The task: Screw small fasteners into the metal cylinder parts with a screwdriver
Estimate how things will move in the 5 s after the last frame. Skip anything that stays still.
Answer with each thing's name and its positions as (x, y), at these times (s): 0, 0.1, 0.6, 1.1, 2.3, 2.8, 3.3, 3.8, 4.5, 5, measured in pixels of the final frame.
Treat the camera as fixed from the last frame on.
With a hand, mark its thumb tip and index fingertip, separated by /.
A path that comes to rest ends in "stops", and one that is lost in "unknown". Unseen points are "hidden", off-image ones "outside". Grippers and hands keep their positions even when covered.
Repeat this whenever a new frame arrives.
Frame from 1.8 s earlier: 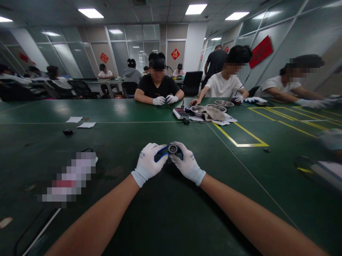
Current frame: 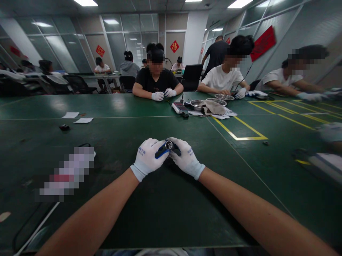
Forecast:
left hand: (167, 150)/(167, 144) (167, 150)/(167, 144) (167, 150)/(167, 144) (167, 150)/(167, 144) (167, 151)/(167, 141) (169, 153)/(171, 141) (169, 153)/(171, 142) (167, 153)/(170, 142) (168, 156)/(172, 141) (168, 155)/(172, 140)

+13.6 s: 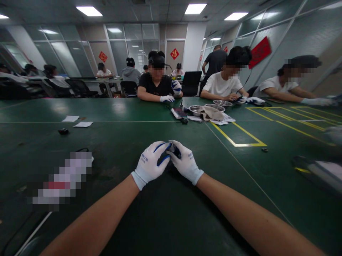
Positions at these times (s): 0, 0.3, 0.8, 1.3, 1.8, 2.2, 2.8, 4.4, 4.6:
metal cylinder part with shaft: (172, 146) (167, 149) (165, 149) (161, 145) (160, 145) (161, 145) (162, 146) (171, 142) (177, 139)
left hand: (167, 156)/(170, 143) (166, 155)/(167, 140) (167, 155)/(168, 140) (158, 146)/(157, 136) (158, 146)/(157, 135) (158, 147)/(158, 137) (161, 145)/(160, 136) (156, 149)/(156, 146) (176, 141)/(175, 144)
right hand: (168, 152)/(166, 143) (168, 155)/(164, 145) (169, 156)/(164, 144) (167, 153)/(166, 150) (166, 154)/(164, 152) (164, 155)/(161, 152) (165, 156)/(164, 148) (171, 148)/(170, 146) (177, 145)/(175, 143)

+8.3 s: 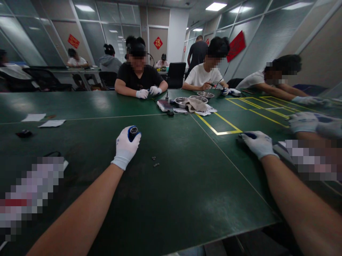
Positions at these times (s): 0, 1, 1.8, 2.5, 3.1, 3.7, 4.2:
metal cylinder part with shaft: (134, 132) (133, 131) (134, 131) (133, 132) (143, 138) (152, 140) (151, 139)
left hand: (139, 134)/(135, 128) (139, 133)/(134, 128) (139, 134)/(135, 129) (139, 134)/(135, 129) (145, 140)/(145, 134) (150, 143)/(151, 138) (149, 141)/(149, 138)
right hand: (242, 135)/(241, 135) (245, 134)/(245, 135) (244, 134)/(245, 135) (251, 130)/(251, 133) (156, 150)/(155, 136) (155, 145)/(150, 138) (154, 145)/(148, 132)

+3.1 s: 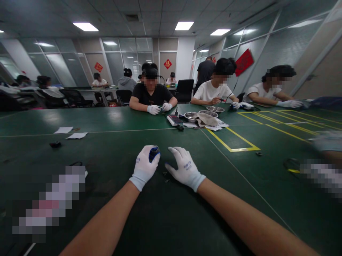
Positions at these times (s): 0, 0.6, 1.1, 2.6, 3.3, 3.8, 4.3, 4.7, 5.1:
metal cylinder part with shaft: (155, 151) (161, 153) (160, 154) (161, 154) (164, 153) (161, 157) (163, 149) (167, 144) (167, 144)
black plastic housing: hidden hidden hidden hidden hidden (227, 143) (225, 140) (176, 156) (176, 157)
left hand: (157, 154)/(157, 148) (162, 157)/(163, 152) (161, 155)/(160, 151) (162, 156)/(162, 151) (162, 157)/(164, 147) (157, 158)/(163, 147) (160, 157)/(165, 151) (171, 165)/(170, 153) (170, 160)/(170, 155)
right hand: (167, 164)/(166, 150) (166, 159)/(161, 151) (165, 159)/(159, 146) (165, 158)/(160, 146) (166, 158)/(163, 142) (203, 140)/(205, 135) (216, 140)/(223, 138) (175, 149)/(182, 151) (176, 147)/(182, 152)

